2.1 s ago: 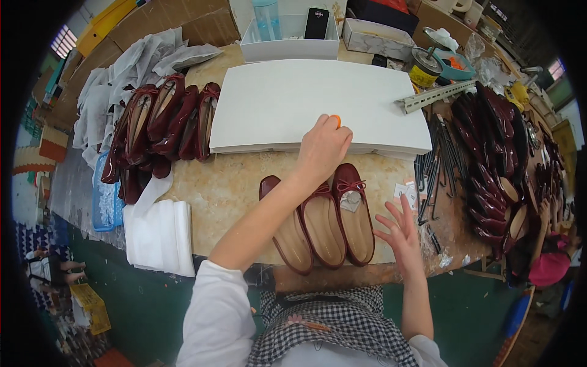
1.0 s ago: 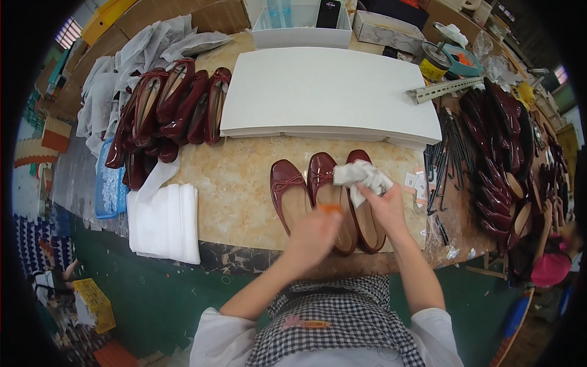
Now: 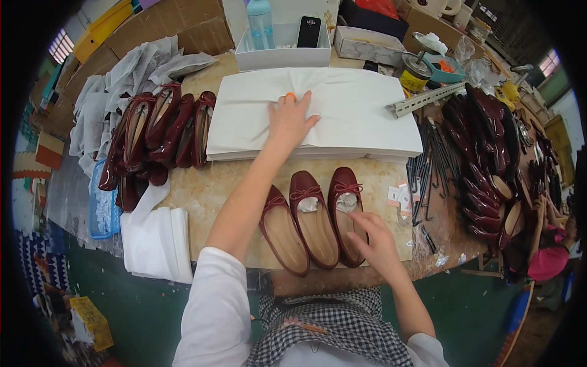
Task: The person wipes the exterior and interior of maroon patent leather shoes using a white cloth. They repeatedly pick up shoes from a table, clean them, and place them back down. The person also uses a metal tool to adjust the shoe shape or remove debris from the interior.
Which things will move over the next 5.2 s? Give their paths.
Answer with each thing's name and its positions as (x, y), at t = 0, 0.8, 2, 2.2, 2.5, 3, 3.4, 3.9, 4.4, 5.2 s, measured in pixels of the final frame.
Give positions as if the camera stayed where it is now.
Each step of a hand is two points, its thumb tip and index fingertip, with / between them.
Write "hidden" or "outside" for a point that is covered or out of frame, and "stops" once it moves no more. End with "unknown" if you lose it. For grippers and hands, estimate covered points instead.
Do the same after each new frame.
maroon patent ballet flat: (284, 233) (284, 233) (276, 224) (294, 211) (294, 201) (299, 209) (302, 208) (288, 213) (240, 214) (240, 214)
maroon patent ballet flat: (314, 220) (314, 220) (314, 220) (314, 220) (314, 220) (314, 220) (314, 220) (314, 220) (311, 219) (307, 206)
white tissue paper sheet: (308, 205) (308, 205) (308, 205) (308, 205) (308, 205) (308, 205) (308, 205) (308, 205) (308, 204) (309, 188)
white tissue paper sheet: (310, 110) (297, 219) (261, 202) (288, 188) (294, 183) (287, 192) (295, 183) hidden hidden hidden
thin black shoe support rod: hidden hidden (445, 188) (410, 178) (313, 202) (302, 207) (314, 202) (293, 219) (235, 218) (235, 218)
thin black shoe support rod: hidden hidden hidden hidden hidden hidden hidden hidden (441, 184) (328, 211)
left hand: (316, 118)/(310, 104) (287, 231)/(295, 219) (251, 229)/(250, 212) (273, 217)/(290, 214) (280, 211)/(280, 191) (262, 220)/(286, 207) (266, 214)/(296, 204) (271, 219)/(280, 214) (305, 229)/(290, 206) (304, 222)/(295, 197)
right hand: (350, 236)/(353, 210) (302, 220)/(295, 192) (434, 200)/(441, 200) (406, 208)/(410, 192) (333, 238)/(329, 219) (322, 233)/(318, 216) (335, 233)/(328, 219) (337, 237)/(336, 221) (435, 203)/(436, 207) (347, 245)/(336, 231)

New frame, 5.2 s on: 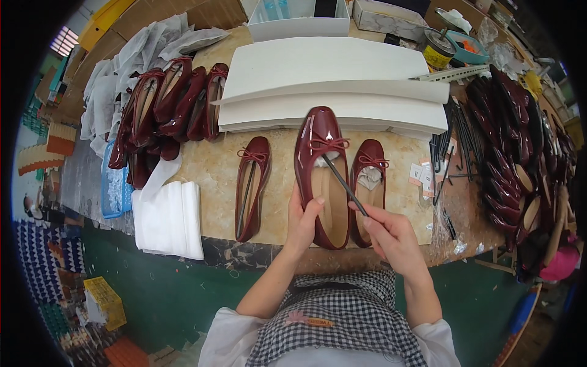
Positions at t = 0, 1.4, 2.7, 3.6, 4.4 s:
maroon patent ballet flat: (252, 189) (252, 189) (252, 189) (252, 189) (228, 190)
maroon patent ballet flat: (322, 179) (336, 193) (277, 199) (277, 199) (276, 192)
maroon patent ballet flat: (368, 190) hidden (341, 180) (335, 176) (293, 219)
thin black shoe support rod: (247, 195) (247, 195) (247, 195) (247, 195) (226, 195)
thin black shoe support rod: (345, 185) hidden (272, 205) (272, 205) hidden
thin black shoe support rod: hidden hidden (461, 153) (355, 180) (286, 225)
left hand: (318, 197)/(309, 170) (347, 195)/(405, 206) (326, 188)/(345, 186) (322, 189)/(323, 168) (276, 216)/(273, 190)
right hand: (364, 224)/(353, 207) (449, 175)/(453, 180) (458, 180)/(462, 175) (372, 214)/(366, 197) (374, 216)/(367, 204)

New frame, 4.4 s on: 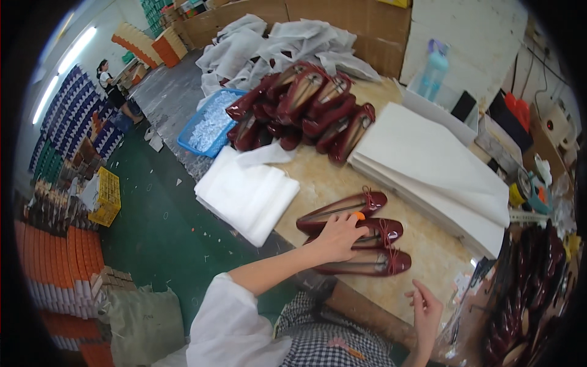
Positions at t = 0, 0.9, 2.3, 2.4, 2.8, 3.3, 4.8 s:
maroon patent ballet flat: (341, 210) (323, 89) hidden hidden hidden hidden hidden
maroon patent ballet flat: (367, 235) (339, 107) hidden hidden hidden hidden hidden
maroon patent ballet flat: (363, 262) (350, 124) hidden hidden hidden hidden hidden
maroon patent ballet flat with sticker: hidden hidden (463, 284) (438, 286) stops
white tissue paper sheet: hidden hidden (464, 179) (459, 177) (442, 267) (435, 303) hidden
left hand: (352, 252)/(365, 232) (322, 64)/(327, 55) (430, 192)/(440, 157) (458, 167)/(465, 142) (439, 287)/(440, 279) (438, 293)/(446, 279) (423, 327)/(432, 321)
right hand: (420, 294)/(420, 283) (510, 325)/(518, 318) (438, 298)/(449, 287) (420, 301)/(429, 291) (454, 305)/(461, 288) (430, 307)/(456, 287) (443, 299)/(438, 280)

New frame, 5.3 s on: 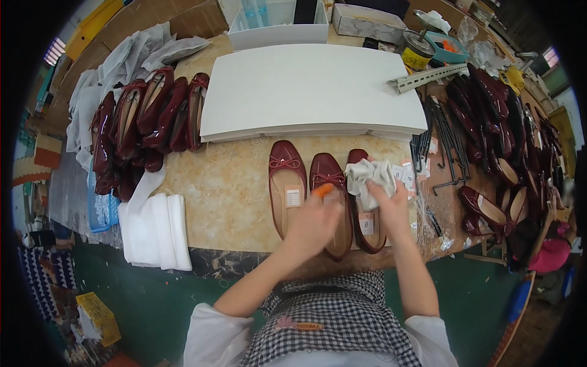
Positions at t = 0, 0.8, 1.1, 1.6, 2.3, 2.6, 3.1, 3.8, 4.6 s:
maroon patent ballet flat with sticker: (288, 188) (288, 188) (288, 188) (288, 188) (283, 186) (288, 187) (289, 186) (302, 179) (296, 175)
white tissue paper sheet: (370, 180) (322, 194) (321, 187) (334, 180) stops
white tissue paper sheet: hidden hidden (318, 88) (314, 98) (317, 161) (279, 179) (285, 171) (300, 160) (295, 152)
thin black shoe support rod: hidden hidden hidden hidden hidden hidden hidden (439, 132) (316, 183)
left hand: (338, 208)/(334, 191) (358, 244)/(339, 221) (355, 241)/(334, 220) (343, 120)/(337, 111) (302, 198)/(292, 184) (328, 241)/(308, 216) (290, 229)/(283, 203) (288, 186)/(311, 190) (265, 186)/(297, 176)
right hand: (351, 202)/(354, 178) (324, 207)/(321, 187) (327, 180)/(328, 152) (391, 198)/(404, 170) (308, 181)/(302, 164) (284, 178)/(275, 164) (293, 165)/(296, 133) (435, 148)/(436, 152) (338, 214)/(330, 195)

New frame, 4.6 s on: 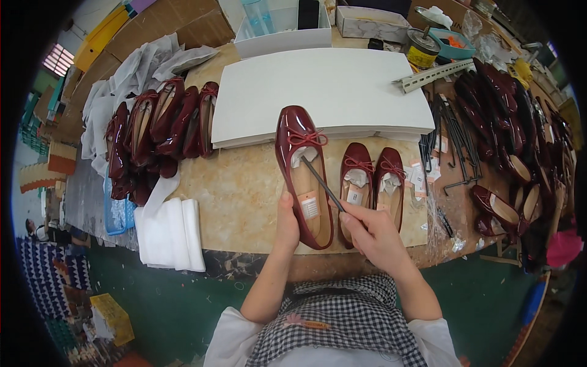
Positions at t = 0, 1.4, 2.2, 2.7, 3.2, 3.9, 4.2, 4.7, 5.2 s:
maroon patent ballet flat with sticker: (305, 178) (249, 196) (249, 196) (249, 196) (249, 196) (249, 196) (243, 197) (191, 93) hidden
maroon patent ballet flat with sticker: (356, 193) (316, 178) (314, 194) (278, 196) (278, 196) (278, 196) (285, 181) (208, 95) hidden
maroon patent ballet flat with sticker: (388, 191) (388, 191) (388, 191) (380, 203) (320, 186) (336, 212) (307, 212) (225, 97) hidden
white tissue paper sheet: (389, 183) (389, 183) (389, 183) (377, 192) (320, 170) hidden hidden hidden hidden
white tissue paper sheet: (356, 178) (312, 156) (313, 169) hidden hidden hidden hidden hidden hidden
thin black shoe support rod: (324, 186) (243, 200) (243, 200) (243, 200) (243, 200) (243, 200) (237, 204) hidden hidden
thin black shoe support rod: hidden (348, 187) (322, 190) (277, 204) (277, 204) (277, 204) hidden hidden hidden
thin black shoe support rod: hidden hidden hidden (453, 133) (341, 194) (313, 212) (303, 218) hidden hidden
left hand: (275, 189)/(306, 180) (307, 190)/(323, 179) (294, 204)/(319, 202) (366, 203)/(363, 183) (311, 199)/(318, 192) (338, 226)/(329, 207) (294, 214)/(295, 195) (199, 113)/(203, 97) (295, 123)/(305, 106)
right hand: (345, 216)/(337, 198) (363, 225)/(358, 199) (329, 220)/(329, 200) (459, 151)/(460, 153) (359, 229)/(351, 210) (369, 231)/(367, 207) (367, 231)/(361, 215) (425, 241)/(424, 225) (494, 220)/(496, 210)

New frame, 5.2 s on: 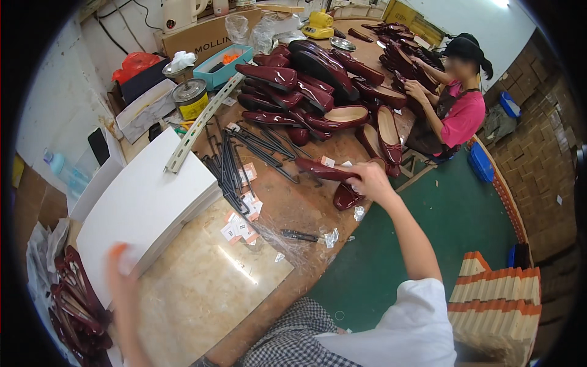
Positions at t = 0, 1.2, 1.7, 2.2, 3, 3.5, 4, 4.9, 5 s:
maroon patent ballet flat with sticker: (330, 172) (191, 299) (158, 304) stops
maroon patent ballet flat: hidden (198, 267) (198, 267) (198, 267) (215, 277) (205, 278) (191, 280) (166, 294) (166, 294)
white tissue paper sheet: (147, 206) (126, 219) (208, 298) (191, 314) (201, 281) (187, 276) (176, 275) stops
white tissue paper sheet: hidden hidden hidden hidden hidden (131, 225) (131, 225) (227, 322) (228, 324)
left hand: (129, 264)/(124, 247) (122, 223)/(98, 208) (267, 351)/(264, 342) (193, 294)/(193, 276) (265, 311)/(256, 310) (253, 308)/(247, 313) (239, 308)/(233, 311) (220, 323)/(209, 312) (213, 320)/(201, 309)
right hand: (352, 181)/(346, 172) (215, 279)/(208, 270) (229, 268)/(218, 262) (217, 325)/(184, 311) (220, 268)/(202, 262) (202, 258)/(191, 238) (257, 248)/(248, 223) (219, 291)/(211, 280) (217, 296)/(208, 282)

